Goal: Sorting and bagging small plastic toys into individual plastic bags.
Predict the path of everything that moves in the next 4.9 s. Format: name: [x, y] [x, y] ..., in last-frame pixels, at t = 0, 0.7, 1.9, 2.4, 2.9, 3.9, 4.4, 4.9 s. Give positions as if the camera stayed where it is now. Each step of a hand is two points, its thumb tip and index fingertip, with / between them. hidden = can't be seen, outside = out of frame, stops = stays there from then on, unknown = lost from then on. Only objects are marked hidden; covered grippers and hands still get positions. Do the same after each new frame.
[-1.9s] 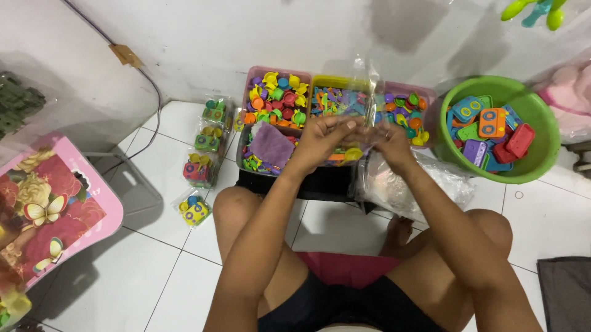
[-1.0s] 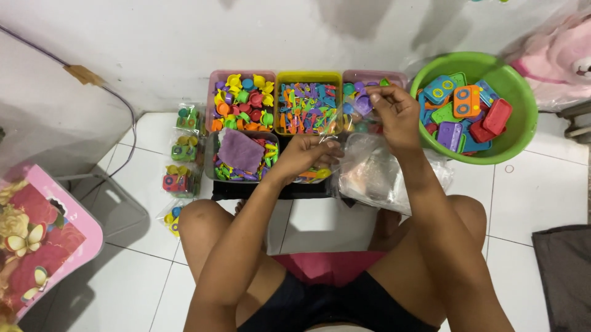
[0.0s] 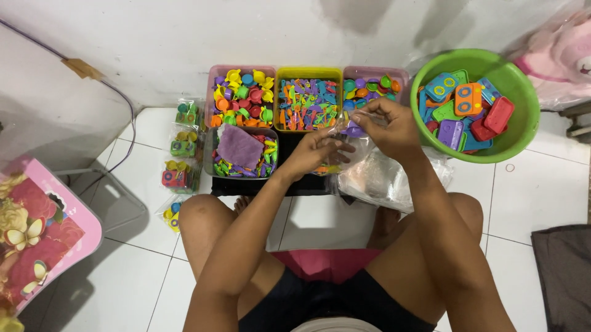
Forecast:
clear plastic bag with orange toy stove and cups: [338, 146] [340, 139] [336, 137] [342, 136] stops
left hand: [339, 143]/[344, 126] [341, 144]/[346, 121] [343, 138]/[340, 122] [342, 159]/[344, 146] [335, 148]/[341, 131] [339, 145]/[336, 121] stops
right hand: [356, 118]/[360, 114] [352, 121]/[361, 109] [346, 114]/[349, 99] [349, 113]/[354, 113] [344, 121]/[346, 110] [342, 127]/[349, 110] [342, 125]/[350, 107] [342, 120]/[347, 106]

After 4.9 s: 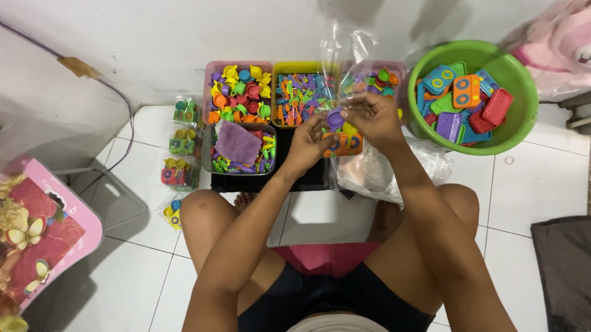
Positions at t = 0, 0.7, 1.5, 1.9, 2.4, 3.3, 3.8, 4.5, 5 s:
clear plastic bag with orange toy stove and cups: [343, 126] [342, 128] [344, 130] [338, 120] [330, 118] [331, 118] [331, 115] [327, 111] [326, 112]
left hand: [340, 136]/[336, 113] [342, 139]/[338, 116] [341, 138]/[338, 121] [331, 120]/[330, 115] [316, 108]/[322, 118] [322, 115]/[321, 109] [314, 105]/[317, 107] [309, 106]/[307, 101] [308, 109]/[303, 102]
right hand: [340, 114]/[345, 100] [341, 113]/[346, 96] [339, 112]/[343, 102] [344, 107]/[348, 95] [341, 110]/[344, 99] [344, 102]/[344, 95] stops

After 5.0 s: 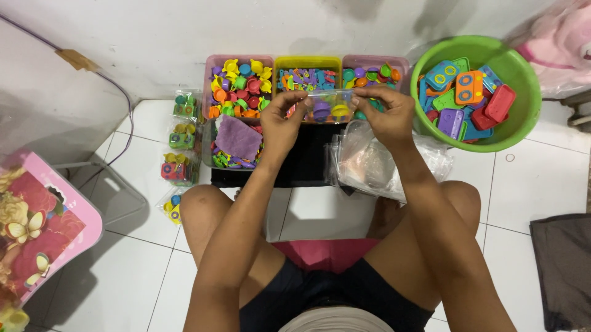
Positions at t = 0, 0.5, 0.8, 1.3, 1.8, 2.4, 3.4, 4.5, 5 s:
clear plastic bag with orange toy stove and cups: [330, 107] [332, 110] [333, 111] [349, 124] [333, 105] [132, 133] [171, 212] [177, 203] [177, 203]
left hand: [311, 103]/[307, 96] [312, 105]/[314, 97] [316, 106]/[311, 102] [345, 139]/[339, 111] [325, 125]/[325, 107] [119, 152]/[106, 135] [169, 219]/[160, 217] [157, 216]/[144, 211] [127, 149]/[108, 146]
right hand: [350, 101]/[354, 91] [351, 102]/[354, 99] [351, 109]/[357, 104] [372, 97]/[380, 86] [351, 130]/[359, 87] [338, 127]/[334, 112] [300, 172]/[302, 177] [297, 167]/[305, 175] [307, 159]/[308, 152]

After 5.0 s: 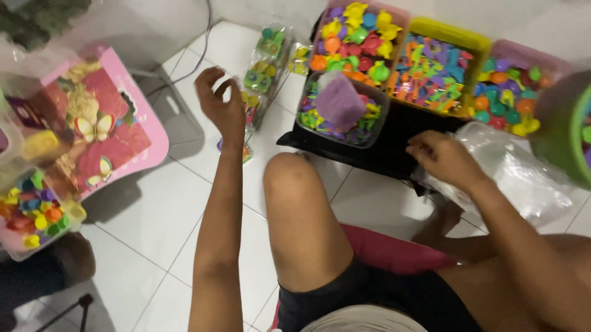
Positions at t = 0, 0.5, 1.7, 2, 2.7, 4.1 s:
purple cloth: [339, 101] [361, 107] [520, 99] [538, 102] [518, 88] [566, 92]
red toy stove: hidden hidden outside outside outside [585, 113]
left hand: [233, 80]/[220, 71] [356, 100]/[342, 102] [491, 89]/[505, 75] [501, 79]/[518, 75] [484, 69]/[508, 64] [512, 65]/[565, 63]
right hand: [414, 154]/[414, 146] [507, 148]/[511, 145] outside outside outside [513, 130]/[526, 105]

